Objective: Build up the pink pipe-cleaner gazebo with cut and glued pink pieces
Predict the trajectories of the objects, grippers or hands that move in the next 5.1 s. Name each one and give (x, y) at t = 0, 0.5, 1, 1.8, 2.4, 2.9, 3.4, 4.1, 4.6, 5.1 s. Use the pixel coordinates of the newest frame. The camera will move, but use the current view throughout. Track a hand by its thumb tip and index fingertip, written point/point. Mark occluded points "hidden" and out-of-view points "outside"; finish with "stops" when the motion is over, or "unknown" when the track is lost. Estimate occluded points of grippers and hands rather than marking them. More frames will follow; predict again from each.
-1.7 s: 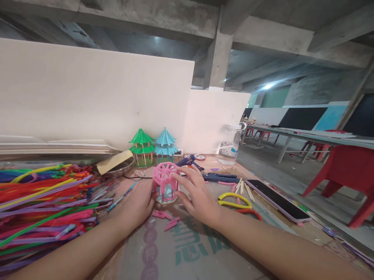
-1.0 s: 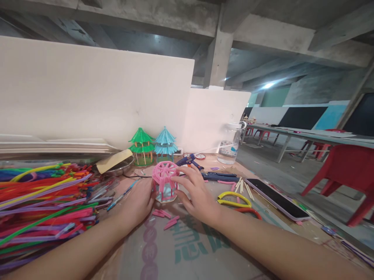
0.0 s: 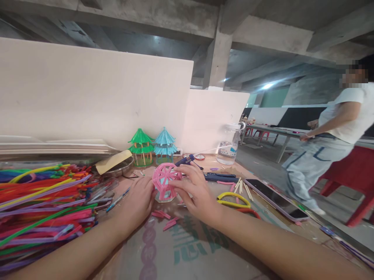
right hand: (177, 187)/(169, 185) (180, 189)/(170, 182) (178, 189)/(168, 179) (178, 189)/(169, 177) (175, 187)/(171, 183) (174, 183)/(171, 184) (173, 195)/(175, 179) (175, 192)/(172, 181) (178, 193)/(173, 184) (177, 194)/(172, 184)

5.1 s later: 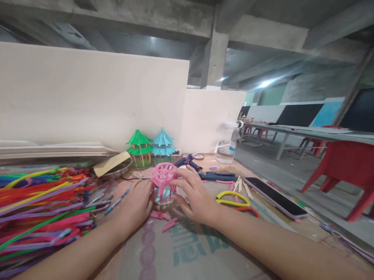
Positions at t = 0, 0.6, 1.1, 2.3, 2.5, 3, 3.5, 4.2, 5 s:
left hand: (151, 195)/(158, 193) (154, 193)/(161, 190) (153, 194)/(160, 190) (154, 195)/(160, 191) (153, 195)/(161, 189) (153, 196)/(160, 192) (154, 193)/(159, 191) (155, 193)/(157, 187) (154, 194)/(158, 185)
right hand: (176, 195)/(171, 185) (173, 193)/(172, 184) (174, 193)/(170, 183) (171, 197)/(170, 180) (174, 192)/(169, 180) (176, 193)/(174, 184) (177, 194)/(173, 186) (193, 178)/(203, 181) (187, 162)/(188, 162)

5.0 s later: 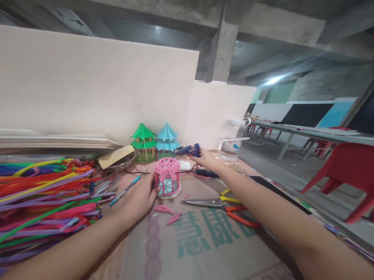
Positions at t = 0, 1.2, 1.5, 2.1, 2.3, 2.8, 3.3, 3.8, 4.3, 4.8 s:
blue hot glue gun: (191, 151) (199, 176) (200, 177) (200, 177) (201, 175) (202, 173) (203, 171) (205, 173) (205, 174) (208, 146)
right hand: (190, 158)/(191, 157) (190, 185)/(192, 184) (189, 186)/(190, 183) (189, 185)/(193, 182) (190, 183)/(193, 181) (189, 182)/(192, 180) (190, 180)/(192, 184) (190, 181)/(190, 181) (190, 181)/(191, 179) (200, 153)/(197, 164)

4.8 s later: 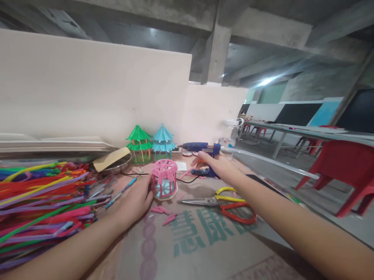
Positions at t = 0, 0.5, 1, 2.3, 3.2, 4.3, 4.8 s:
blue hot glue gun: (200, 147) (187, 156) stops
short pink pipe-cleaner piece: (182, 198) (182, 198) (182, 198) (173, 188) (169, 185) hidden hidden
right hand: (195, 153)/(193, 164) (186, 161)/(187, 162) (196, 172)/(196, 174) (172, 191)/(173, 198) (171, 189)/(170, 197) (175, 192)/(174, 178) (173, 191)/(172, 180)

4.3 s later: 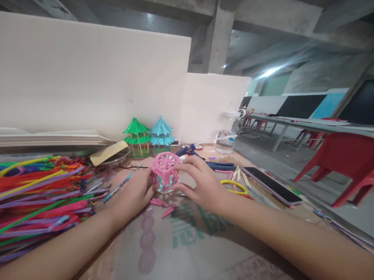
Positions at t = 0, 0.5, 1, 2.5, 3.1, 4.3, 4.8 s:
left hand: (157, 183)/(160, 173) (157, 183)/(161, 173) (156, 183)/(159, 175) (156, 183)/(155, 182) (154, 182)/(158, 176) (155, 181)/(159, 175) (154, 183)/(157, 177)
right hand: (173, 185)/(171, 172) (171, 185)/(169, 174) (177, 181)/(169, 178) (173, 205)/(177, 208) (178, 193)/(167, 191) (178, 189)/(165, 178) (178, 189)/(169, 183)

